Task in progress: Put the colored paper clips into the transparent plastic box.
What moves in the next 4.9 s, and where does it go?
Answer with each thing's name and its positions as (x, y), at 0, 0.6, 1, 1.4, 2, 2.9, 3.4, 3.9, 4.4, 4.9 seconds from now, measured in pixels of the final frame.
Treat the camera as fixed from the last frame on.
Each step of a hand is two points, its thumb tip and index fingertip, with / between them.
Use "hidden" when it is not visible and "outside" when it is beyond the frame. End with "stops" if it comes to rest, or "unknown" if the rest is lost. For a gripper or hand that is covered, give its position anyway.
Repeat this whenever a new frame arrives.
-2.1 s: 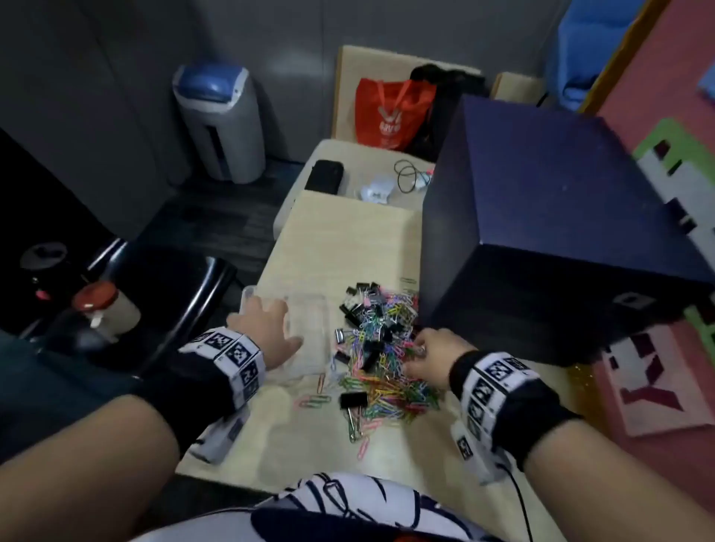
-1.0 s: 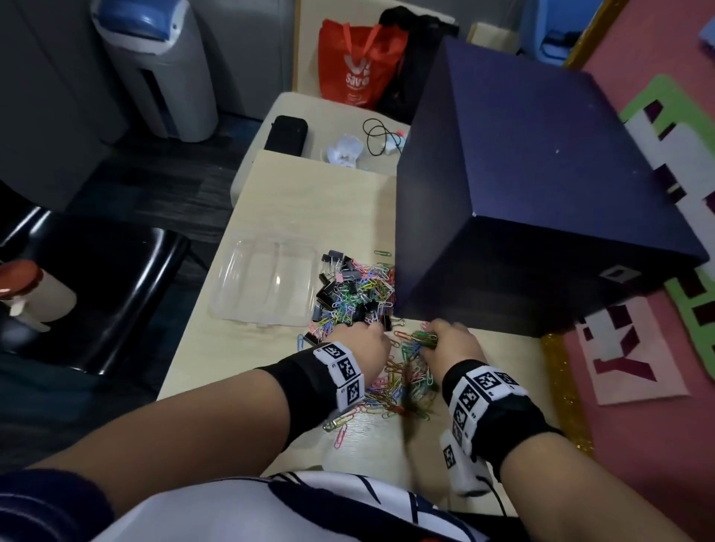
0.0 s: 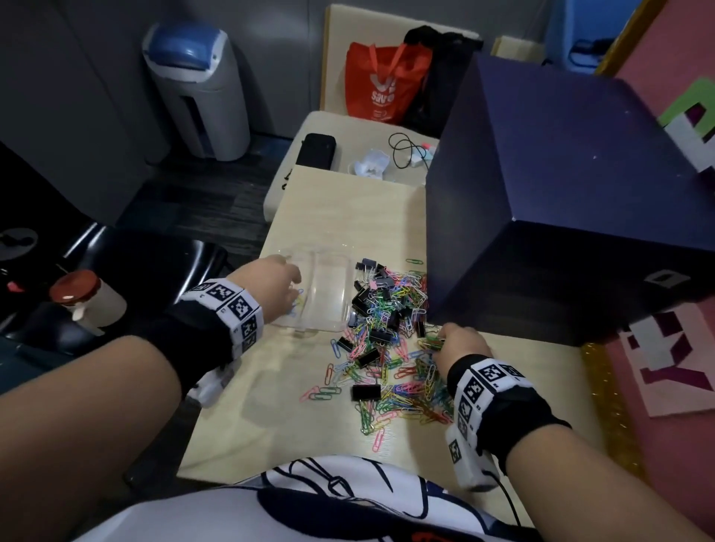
transparent plastic box: (307, 289) (317, 309) (294, 318) (302, 319) (308, 319) (306, 312) stops
bunch of colored paper clips: (431, 341) (431, 337) (432, 332) (417, 311) (335, 304) (335, 304) (335, 304) (335, 304) hidden hidden
bunch of colored paper clips: hidden hidden hidden hidden hidden (420, 366) (460, 363) (451, 332) (336, 300) hidden
left hand: (301, 290)/(299, 281) (299, 300)/(322, 294) (281, 290)/(275, 294) (304, 303)/(291, 313) (308, 304)/(293, 317) (381, 355)/(398, 337) (406, 371)/(418, 357) (405, 324)/(401, 319) (318, 305)/(316, 312) (376, 340)/(383, 334)
right hand: (440, 353)/(444, 334) (433, 351)/(445, 330) (435, 348)/(437, 330) (414, 319)/(422, 306) (373, 302)/(377, 295) (411, 391)/(424, 356) (469, 371)/(461, 357) (437, 335)/(440, 330) (330, 291)/(341, 284) (459, 337)/(460, 331)

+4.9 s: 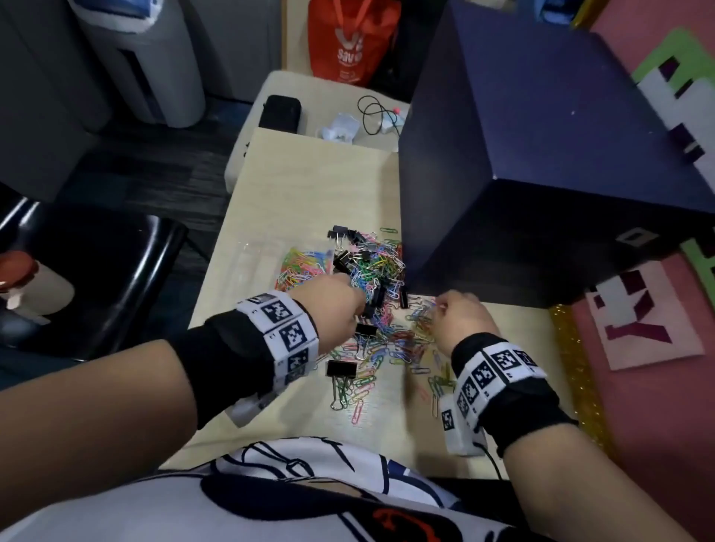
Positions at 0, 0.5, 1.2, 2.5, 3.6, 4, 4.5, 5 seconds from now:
bunch of colored paper clips: hidden (412, 351) (412, 351) (393, 346) (310, 283) hidden hidden hidden
black binder clip: hidden hidden (452, 295) (488, 308) stops
black binder clip: hidden hidden hidden hidden hidden hidden (363, 312) (379, 325)
left hand: (352, 313)/(358, 306) (357, 335)/(372, 318) (391, 336)/(389, 313) (345, 389)/(371, 335) (294, 278)/(296, 268) (320, 323)/(309, 306) (322, 311)/(318, 302) (334, 326)/(339, 325)
right hand: (436, 305)/(437, 299) (441, 327)/(443, 317) (462, 303)/(458, 317) (388, 365)/(402, 320) (329, 281)/(331, 276) (382, 292)/(378, 287) (419, 336)/(406, 328) (383, 329)/(379, 310)

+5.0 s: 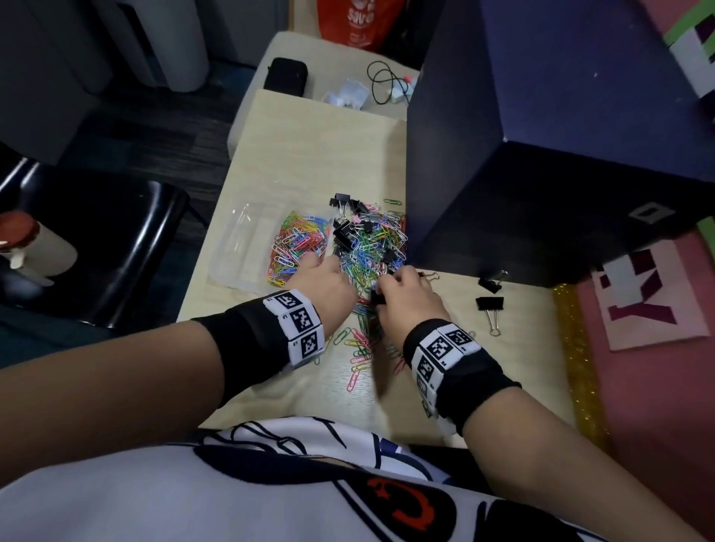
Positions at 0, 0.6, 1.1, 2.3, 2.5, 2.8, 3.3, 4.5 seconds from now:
bunch of colored paper clips: hidden (407, 333) (407, 333) (354, 266) (307, 240) hidden hidden hidden
black binder clip: (378, 296) (398, 287) (465, 300) (465, 300) (465, 300) (465, 300) hidden hidden
black binder clip: hidden hidden hidden hidden hidden (386, 278) (430, 281) (458, 283)
left hand: (332, 295)/(337, 295) (340, 300)/(348, 296) (364, 332)/(374, 297) (311, 246)/(296, 235) (287, 241)/(285, 241) (310, 266)/(302, 260) (335, 287)/(340, 287) (339, 304)/(349, 299)
right hand: (382, 301)/(379, 281) (418, 287)/(418, 280) (472, 359)/(485, 331) (360, 271)/(359, 267) (310, 249)/(317, 233) (381, 280)/(388, 262) (427, 280)/(427, 270) (421, 299)/(402, 268)

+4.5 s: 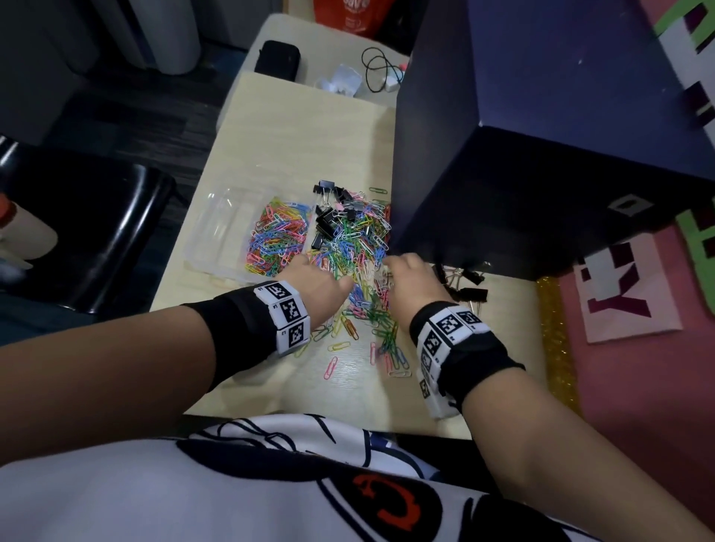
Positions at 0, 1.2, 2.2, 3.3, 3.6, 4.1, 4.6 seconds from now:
bunch of colored paper clips: hidden hidden hidden hidden (362, 307) (358, 296) (356, 289)
left hand: (319, 292)/(329, 287) (375, 269)/(391, 244) (327, 290)/(334, 286) (288, 242)/(302, 234) (302, 323)/(326, 294) (314, 303)/(329, 295) (329, 281)/(330, 277)
right hand: (402, 289)/(384, 257) (385, 282)/(385, 279) (386, 302)/(375, 289) (350, 250)/(351, 240) (398, 342)/(410, 310) (350, 313)/(375, 267) (375, 295)/(366, 281)

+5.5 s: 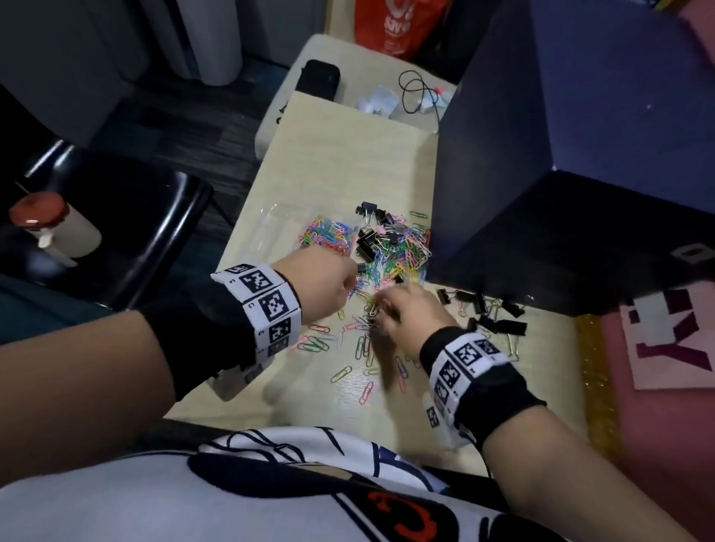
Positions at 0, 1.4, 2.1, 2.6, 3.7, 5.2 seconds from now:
bunch of colored paper clips: hidden (385, 331) (390, 332) (342, 246) hidden hidden
left hand: (344, 283)/(351, 279) (318, 331)/(321, 332) (339, 322)/(343, 325) (321, 258)/(320, 248) (351, 384)/(371, 320) (332, 270)/(323, 254)
right hand: (378, 313)/(377, 295) (391, 349)/(412, 308) (425, 330)/(413, 328) (343, 249)/(345, 245) (449, 379)/(453, 352) (350, 256)/(352, 252)

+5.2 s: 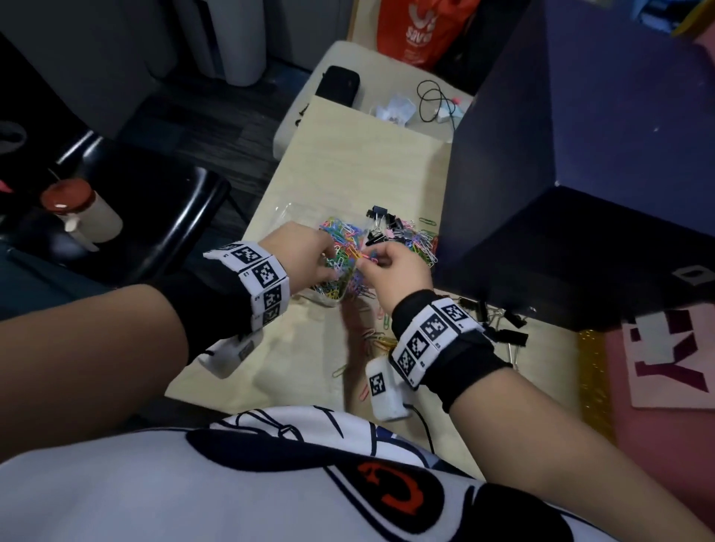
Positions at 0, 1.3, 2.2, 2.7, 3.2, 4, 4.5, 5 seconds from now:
left hand: (341, 269)/(333, 253) (370, 314)/(378, 298) (373, 312)/(375, 312) (370, 319)/(376, 318) (375, 306)/(378, 300) (382, 290)/(385, 290) (384, 288)/(386, 287) (368, 269)/(371, 267)
right hand: (358, 256)/(360, 253) (432, 314)/(431, 304) (446, 347)/(439, 334) (442, 337)/(438, 331) (446, 321)/(443, 316) (444, 314)/(443, 307) (445, 314)/(446, 311) (444, 308)/(444, 304)

